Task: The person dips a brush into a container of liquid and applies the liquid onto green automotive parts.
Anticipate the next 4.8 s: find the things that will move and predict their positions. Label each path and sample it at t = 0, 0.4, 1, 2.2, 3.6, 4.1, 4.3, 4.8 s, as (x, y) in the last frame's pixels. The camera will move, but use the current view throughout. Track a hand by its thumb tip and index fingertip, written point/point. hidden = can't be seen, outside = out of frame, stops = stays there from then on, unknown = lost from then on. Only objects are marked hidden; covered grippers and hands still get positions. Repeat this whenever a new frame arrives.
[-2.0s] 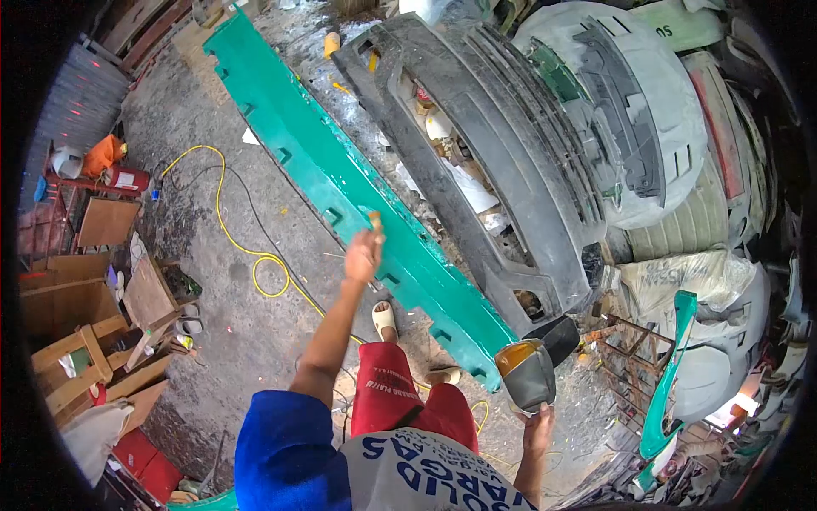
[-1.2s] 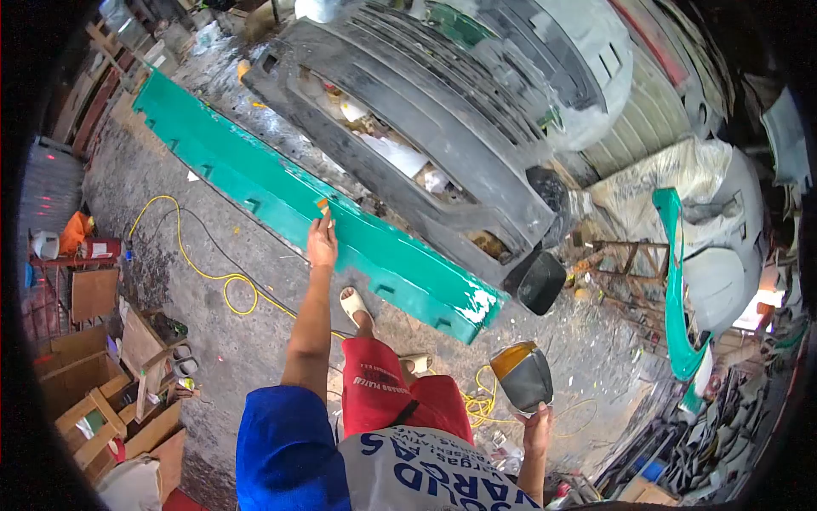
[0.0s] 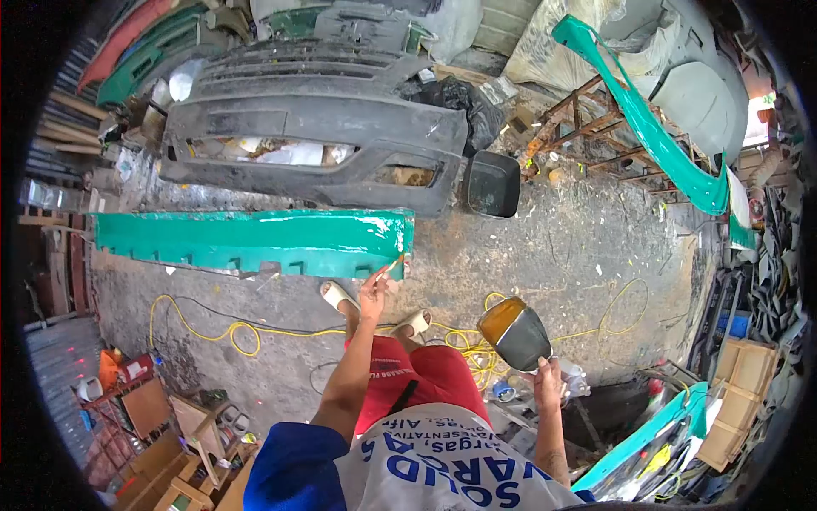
wooden-handled paintbrush: (387, 270) (323, 256) (404, 194) (668, 259) (721, 350) (690, 432) (675, 455) (629, 493)
cut-open silver foil container: (514, 335) (501, 328) (534, 380) (676, 309) (703, 361) (660, 421) (644, 448) (607, 484)
left hand: (385, 277)/(386, 267) (302, 260)/(309, 250) (388, 175)/(398, 173) (673, 244)/(671, 247) (729, 348)/(726, 348) (696, 433)/(691, 433) (681, 456)/(675, 456) (633, 489)/(627, 493)
right hand: (543, 358)/(541, 357) (518, 358)/(519, 352) (535, 411)/(523, 401) (681, 330)/(667, 338) (703, 364)/(692, 366) (662, 423)/(647, 425) (649, 450)/(628, 453) (609, 489)/(587, 491)

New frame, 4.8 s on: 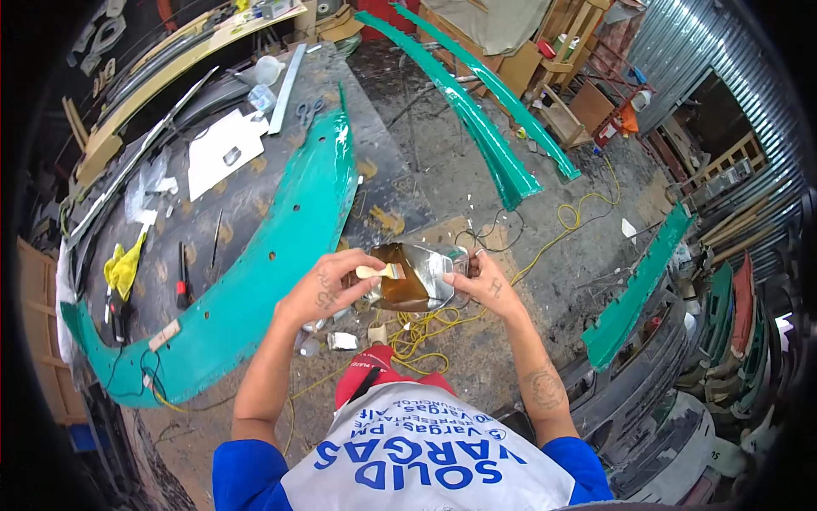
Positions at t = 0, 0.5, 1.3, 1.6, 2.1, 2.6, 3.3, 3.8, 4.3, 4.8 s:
wooden-handled paintbrush: (380, 272) (434, 200) (444, 143) (427, 136) (368, 125) (381, 126) (366, 133) (359, 124) (337, 121) (308, 110)
cut-open silver foil container: (417, 277) (441, 202) (457, 156) (433, 138) (399, 125) (395, 127) (391, 130) (389, 133) (385, 132) (367, 116)
left hand: (375, 282)/(379, 269) (432, 206)/(436, 199) (446, 147)/(443, 142) (428, 141)/(431, 134) (371, 128)/(374, 123) (381, 129)/(386, 124) (367, 136)/(373, 132) (360, 126)/(367, 118) (329, 125)/(335, 122) (299, 113)/(303, 112)
right hand: (445, 277)/(459, 262) (463, 200)/(471, 193) (477, 143)/(478, 142) (450, 126)/(454, 127) (417, 109)/(427, 112) (413, 113)/(422, 111) (407, 113)/(419, 116) (405, 117)/(417, 120) (405, 112)/(416, 119) (386, 99)/(398, 106)

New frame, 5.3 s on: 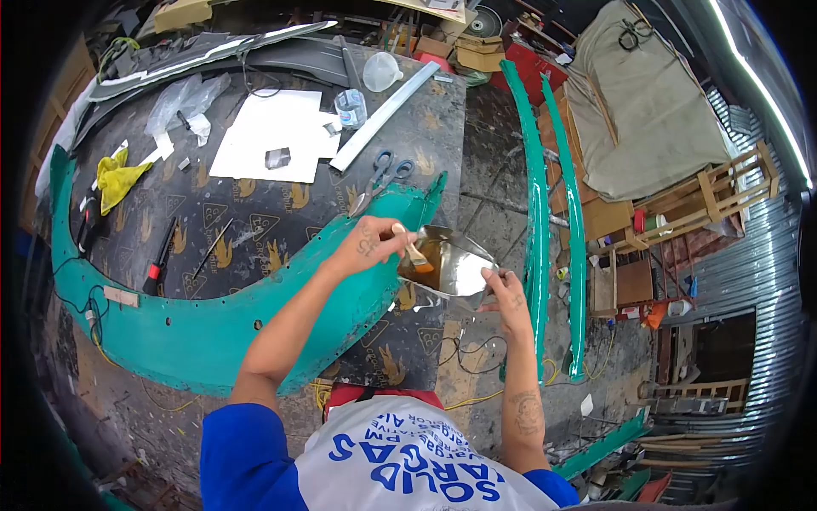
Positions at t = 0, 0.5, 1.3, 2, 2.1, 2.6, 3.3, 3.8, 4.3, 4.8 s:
wooden-handled paintbrush: (411, 249) (391, 212) (422, 161) (411, 187) (409, 192) (403, 193) (398, 207) (407, 208) (427, 232) (405, 219)
cut-open silver foil container: (448, 263) (472, 254) (471, 245) (489, 265) (490, 265) (494, 267) (489, 268) (487, 268) (465, 259) (468, 249)
left hand: (414, 242)/(405, 251) (377, 196)/(383, 206) (415, 144)/(415, 157) (394, 183)/(405, 186) (395, 188)/(405, 190) (397, 193)/(400, 190) (391, 204)/(398, 202) (398, 208)/(405, 205) (430, 230)/(434, 227) (396, 208)/(402, 213)
right hand: (486, 272)/(489, 276) (514, 262)/(502, 264) (509, 252)/(500, 255) (524, 275)/(516, 277) (526, 276)/(518, 276) (531, 280)/(521, 279) (526, 278)/(519, 278) (526, 277)/(515, 277) (498, 273)/(501, 276) (498, 266)/(499, 271)

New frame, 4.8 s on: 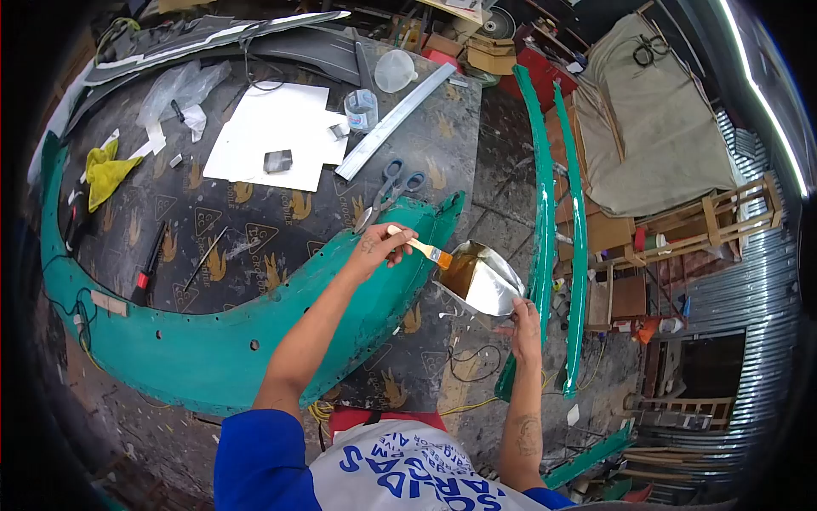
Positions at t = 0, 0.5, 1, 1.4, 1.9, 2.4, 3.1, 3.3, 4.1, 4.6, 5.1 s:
wooden-handled paintbrush: (420, 247) (425, 211) (421, 184) (424, 214) (409, 246) (419, 213) (398, 260) (418, 225) (382, 285) (400, 291) (420, 268)
cut-open silver foil container: (481, 278) (491, 292) (498, 312) (498, 319) (505, 321) (504, 322) (503, 320) (507, 322) (498, 322) (468, 321) (466, 301)
left hand: (411, 234)/(416, 239) (422, 197)/(423, 206) (415, 173)/(419, 181) (411, 206)/(417, 210) (408, 225)/(404, 236) (408, 199)/(411, 213) (405, 241)/(394, 255) (422, 203)/(415, 218) (381, 277)/(376, 284) (396, 289)/(392, 288) (419, 257)/(413, 262)
right hand: (513, 300)/(511, 302) (527, 307)/(521, 308) (535, 331)/(528, 329) (535, 336)/(529, 336) (542, 338)/(533, 327) (543, 339)/(533, 332) (543, 337)/(535, 332) (543, 340)/(536, 335) (538, 340)/(530, 333) (502, 338)/(503, 334) (500, 321)/(499, 319)

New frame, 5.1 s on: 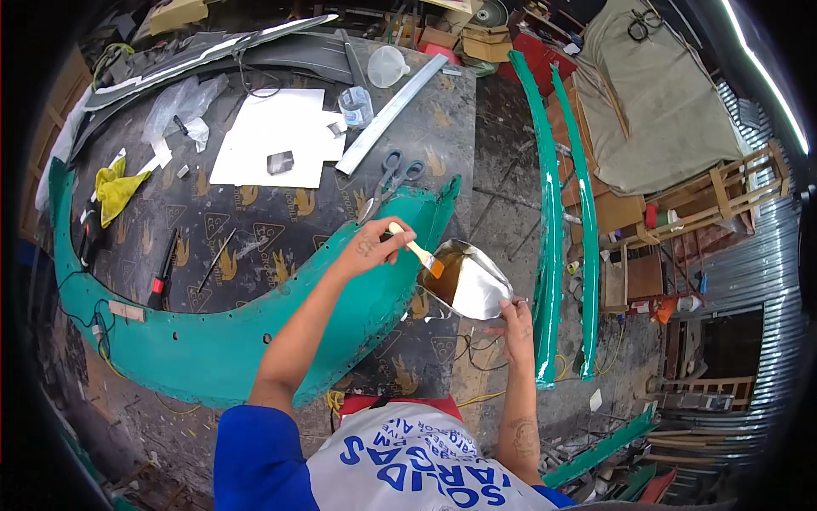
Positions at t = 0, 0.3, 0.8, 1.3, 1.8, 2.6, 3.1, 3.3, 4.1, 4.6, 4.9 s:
wooden-handled paintbrush: (416, 249) (398, 225) (420, 208) (394, 247) (387, 259) (380, 273) (407, 247) (421, 216) (409, 186) (405, 230) (437, 231)
cut-open silver foil container: (467, 281) (472, 271) (495, 290) (498, 296) (502, 299) (503, 299) (507, 307) (513, 313) (511, 312) (492, 288) (479, 270)
left hand: (414, 238)/(410, 244) (386, 208)/(390, 217) (426, 193)/(418, 204) (392, 236)/(391, 246) (396, 241)/(386, 252) (382, 270)/(378, 274) (422, 228)/(410, 237) (432, 195)/(424, 206) (406, 174)/(406, 187) (399, 216)/(397, 227) (438, 225)/(431, 228)
right hand: (502, 299)/(502, 298) (509, 290)/(505, 291) (530, 308)/(521, 303) (535, 309)/(527, 304) (538, 312)/(531, 304) (543, 315)/(534, 306) (544, 325)/(537, 314) (550, 332)/(542, 322) (547, 329)/(540, 323) (528, 306)/(527, 304) (514, 287)/(515, 289)

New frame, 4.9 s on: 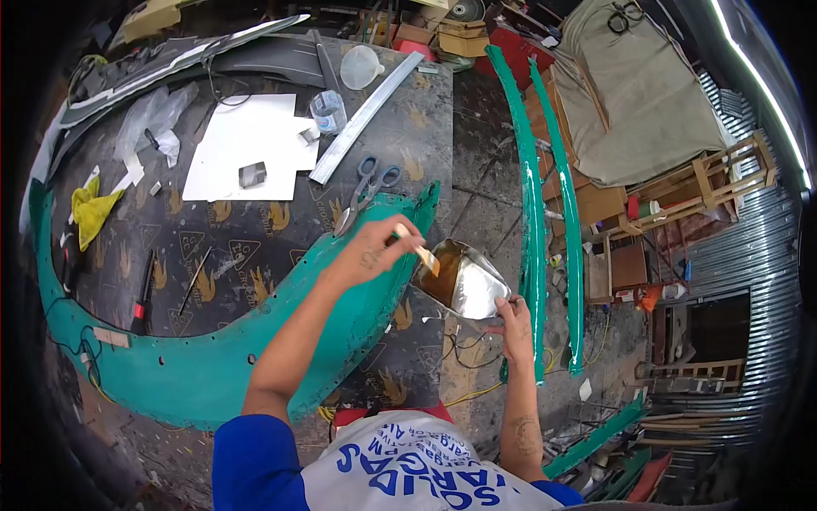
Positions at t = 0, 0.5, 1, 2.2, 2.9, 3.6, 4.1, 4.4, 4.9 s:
wooden-handled paintbrush: (417, 248) (412, 230) (395, 212) (401, 195) (393, 202) (398, 208) (376, 254) (384, 223) (365, 283)
cut-open silver foil container: (462, 281) (466, 262) (483, 276) (501, 301) (500, 300) (504, 305) (520, 312) (514, 305) (502, 297)
left hand: (418, 241)/(411, 244) (407, 214)/(404, 222) (392, 194)/(388, 203) (409, 189)/(400, 195) (395, 192)/(391, 192) (398, 205)/(396, 204) (373, 255)/(376, 253) (383, 223)/(386, 219) (359, 285)/(364, 281)
right hand: (499, 298)/(500, 297) (504, 281)/(502, 286) (524, 291)/(512, 288) (541, 316)/(529, 312) (540, 317)/(528, 310) (544, 322)/(531, 314) (560, 329)/(546, 321) (553, 319)/(540, 312) (541, 307)/(528, 302)

